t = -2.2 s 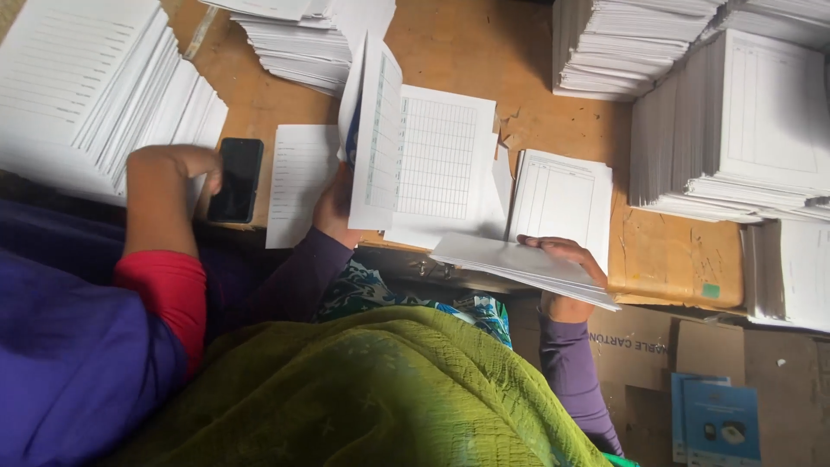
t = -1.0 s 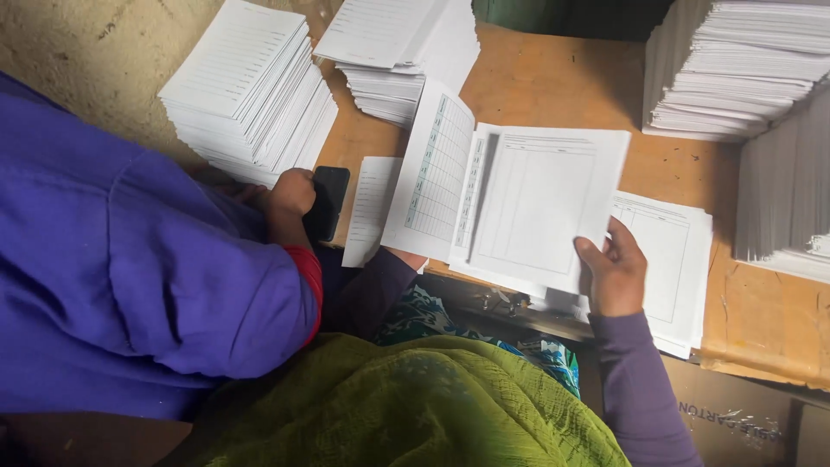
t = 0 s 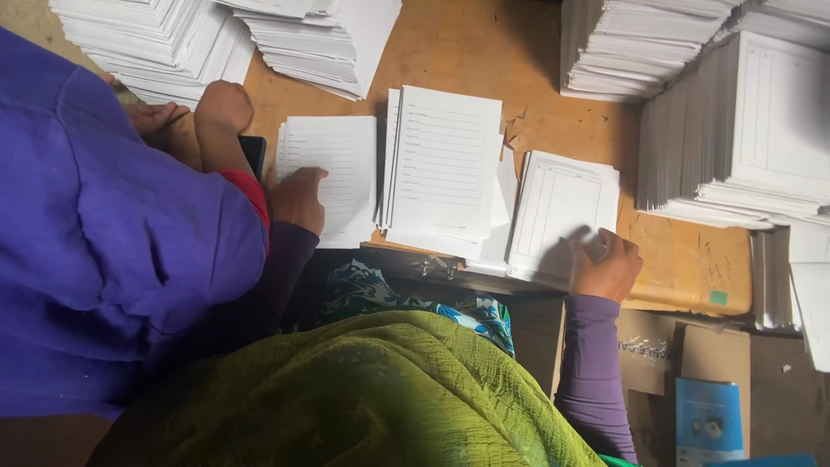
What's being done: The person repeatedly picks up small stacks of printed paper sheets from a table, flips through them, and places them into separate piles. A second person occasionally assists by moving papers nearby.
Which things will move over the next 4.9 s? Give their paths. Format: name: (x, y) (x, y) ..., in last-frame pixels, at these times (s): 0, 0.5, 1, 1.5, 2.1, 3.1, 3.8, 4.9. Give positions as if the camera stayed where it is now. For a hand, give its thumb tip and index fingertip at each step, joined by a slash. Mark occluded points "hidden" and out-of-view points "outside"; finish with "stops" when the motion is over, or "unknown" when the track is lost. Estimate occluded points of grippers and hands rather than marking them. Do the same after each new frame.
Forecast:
folded set of table-printed sheets: (564, 218) (563, 230) (578, 237) (573, 242) (617, 321) (655, 223) (484, 171) hidden
white booklet with lined front: (446, 162) (446, 162) (446, 162) (446, 162) (446, 162) (446, 162) (400, 142) (328, 188)
left hand: (312, 187)/(327, 167) (519, 250)/(515, 217) (530, 249)/(520, 208) (541, 241)/(531, 214) (478, 233)/(497, 247) (488, 222)/(456, 200) (351, 165)/(367, 165) (337, 174)/(335, 161)
right hand: (574, 247)/(600, 233) (558, 270)/(594, 265) (560, 275)/(597, 269) (558, 278)/(595, 269) (603, 284)/(566, 248) (619, 262)/(640, 265) (484, 187)/(505, 164) (522, 239)/(538, 230)

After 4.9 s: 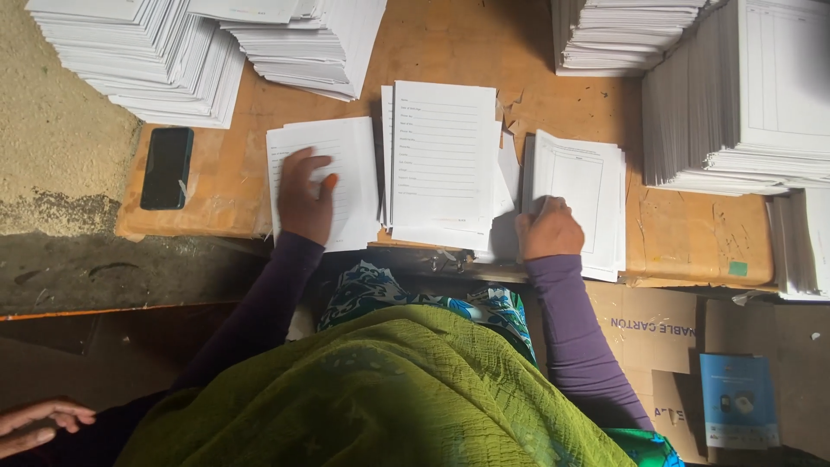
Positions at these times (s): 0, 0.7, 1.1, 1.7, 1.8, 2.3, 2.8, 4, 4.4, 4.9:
folded set of table-printed sheets: (571, 195) (559, 231) (541, 266) (648, 193) (671, 190) (651, 178) (619, 168) hidden hidden hidden
white booklet with lined front: (444, 156) (444, 156) (444, 156) (444, 156) (444, 156) (445, 154) (449, 140) (324, 191) stops
folded set of table-printed sheets: hidden (590, 203) (590, 203) (590, 203) (590, 203) (590, 203) (590, 203) (590, 203) (561, 194) (547, 231)
left hand: (332, 173)/(329, 160) (485, 233)/(511, 210) (464, 238)/(494, 244) (476, 205)/(479, 187) (502, 209)/(467, 193) (485, 213)/(462, 195) (418, 169)/(417, 162) (297, 196)/(296, 180) (426, 197)/(438, 182) (473, 211)/(479, 181)
right hand: (525, 222)/(541, 211) (562, 254)/(594, 227) (573, 266)/(544, 239) (605, 240)/(630, 234) (634, 241)/(651, 236) (616, 237)/(634, 228) (609, 229)/(626, 214) (527, 229)/(552, 206) (571, 218)/(579, 205) (571, 236)/(614, 218)

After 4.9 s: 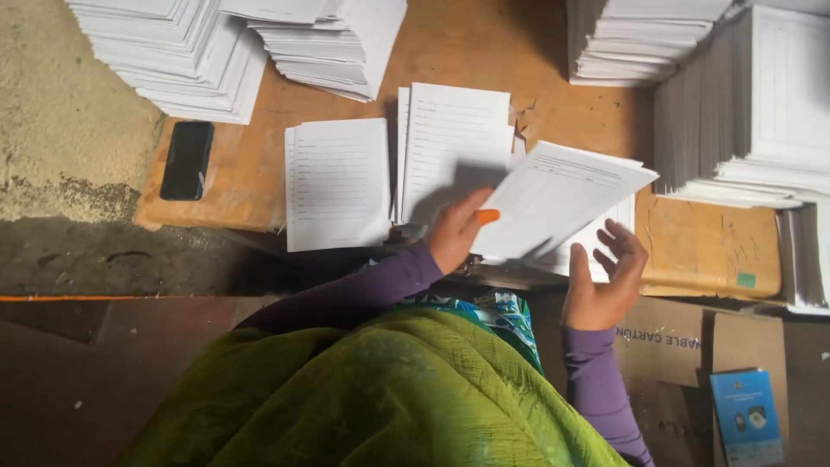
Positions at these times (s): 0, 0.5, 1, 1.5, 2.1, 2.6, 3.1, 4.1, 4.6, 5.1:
folded set of table-printed sheets: (558, 201) (592, 266) (612, 269) (674, 203) (657, 185) (488, 157) hidden hidden hidden hidden
white booklet with lined front: (454, 153) (454, 153) (454, 153) (454, 153) (457, 160) (405, 140) (388, 171) (338, 190) stops
folded set of table-printed sheets: (603, 227) (603, 227) (603, 227) (603, 227) (603, 227) (603, 227) (603, 227) (575, 238) (541, 211) (529, 257)
left hand: (481, 217)/(489, 189) (448, 218)/(475, 227) (474, 227)/(484, 208) (494, 221)/(469, 200) (478, 206)/(468, 202) (361, 150)/(382, 141) (347, 188)/(342, 162) (502, 216)/(570, 195) (452, 198)/(461, 196) (449, 214)/(471, 224)
right hand: (576, 244)/(618, 228) (553, 247)/(532, 225) (575, 249)/(555, 230) (634, 253)/(646, 279) (615, 247)/(647, 228) (493, 198)/(512, 169) (454, 209)/(456, 185) (613, 230)/(615, 233) (528, 256)/(556, 225) (556, 257)/(528, 223)

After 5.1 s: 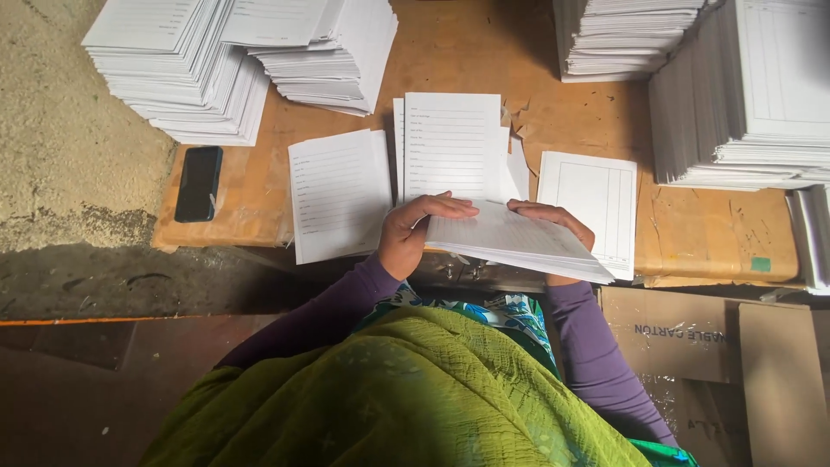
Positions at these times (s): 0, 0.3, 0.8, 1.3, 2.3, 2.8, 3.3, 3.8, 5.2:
folded set of table-printed sheets: (516, 241) (524, 241) (596, 217) (652, 168) hidden hidden hidden hidden hidden
white booklet with lined front: (451, 153) (451, 153) (451, 153) (451, 159) (409, 175) (327, 185) stops
folded set of table-printed sheets: (590, 208) (590, 208) (590, 208) (590, 208) (590, 208) (580, 209) (538, 202) (521, 231) (662, 164)
left hand: (441, 208)/(463, 217) (447, 212)/(467, 219) (461, 201)/(471, 181) (485, 207)/(472, 199) (388, 194)/(383, 170) (322, 199)/(318, 183) (540, 206)/(570, 173) (450, 199)/(473, 198) (498, 220)/(465, 197)
right hand: (553, 244)/(524, 213) (552, 250)/(525, 215) (567, 230)/(590, 215) (622, 230)/(655, 212) (450, 212)/(455, 181) (589, 249)/(640, 237) (591, 202)/(588, 213) (583, 229)/(553, 194) (644, 225)/(667, 212)

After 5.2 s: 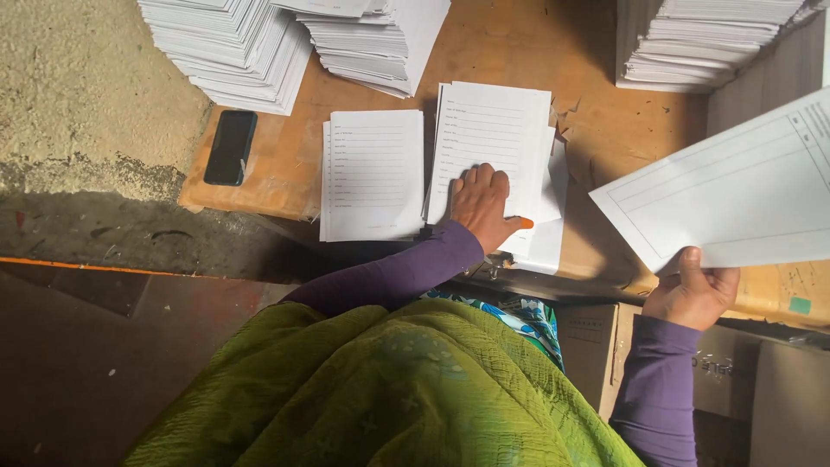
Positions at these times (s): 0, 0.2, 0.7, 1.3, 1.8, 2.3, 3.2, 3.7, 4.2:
folded set of table-printed sheets: (726, 188) (716, 186) (612, 156) hidden hidden hidden hidden hidden hidden
white booklet with lined front: (493, 153) (491, 155) (450, 147) (452, 169) (372, 173) stops
thick stack of table-printed sheets: outside outside outside outside outside outside outside (769, 163) (623, 214)
left hand: (530, 223)/(499, 195) (513, 214)/(501, 200) (394, 149)/(417, 140) (414, 174)/(416, 153) (344, 177)/(345, 163) (356, 171)/(354, 154) (352, 181)/(352, 164) (369, 182)/(368, 167) (408, 211)/(427, 191)
right hand: (685, 248)/(713, 239) (678, 247)/(711, 234) (607, 211)/(626, 195) (476, 212)/(483, 185) (561, 218)/(569, 203) (769, 152)/outside (809, 157)/outside (706, 218)/(747, 177) (611, 236)/(614, 226)

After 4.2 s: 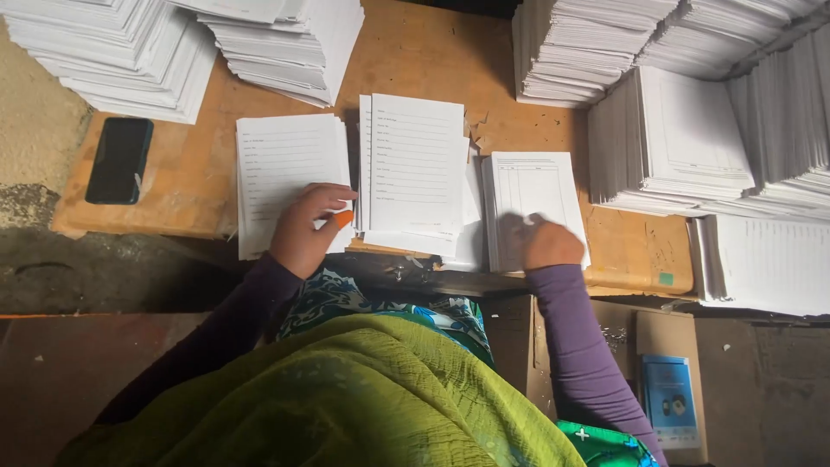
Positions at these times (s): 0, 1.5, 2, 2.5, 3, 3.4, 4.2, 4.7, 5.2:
thick stack of table-printed sheets: (534, 210) (567, 202) stops
folded set of table-printed sheets: hidden (531, 270) (555, 241) (594, 195) (561, 175) (445, 158) hidden hidden hidden
white booklet with lined front: (416, 165) (416, 165) (416, 165) (416, 165) (424, 151) (386, 153) (301, 184) stops
folded set of table-printed sheets: hidden (535, 198) (535, 198) (535, 198) (535, 198) (535, 198) (535, 198) (544, 215) (576, 221)
left hand: (339, 218)/(358, 197) (449, 239)/(451, 246) (435, 228)/(441, 210) (457, 216)/(436, 197) (367, 168)/(374, 168) (338, 166)/(355, 158) (267, 181)/(267, 172) (477, 238)/(488, 231) (450, 229)/(462, 204)
right hand: (526, 231)/(528, 222) (566, 274)/(527, 236) (537, 252)/(557, 238) (569, 248)/(598, 231) (550, 226)/(566, 206) (451, 198)/(458, 186) (495, 244)/(526, 228) (502, 254)/(523, 234) (546, 253)/(607, 226)

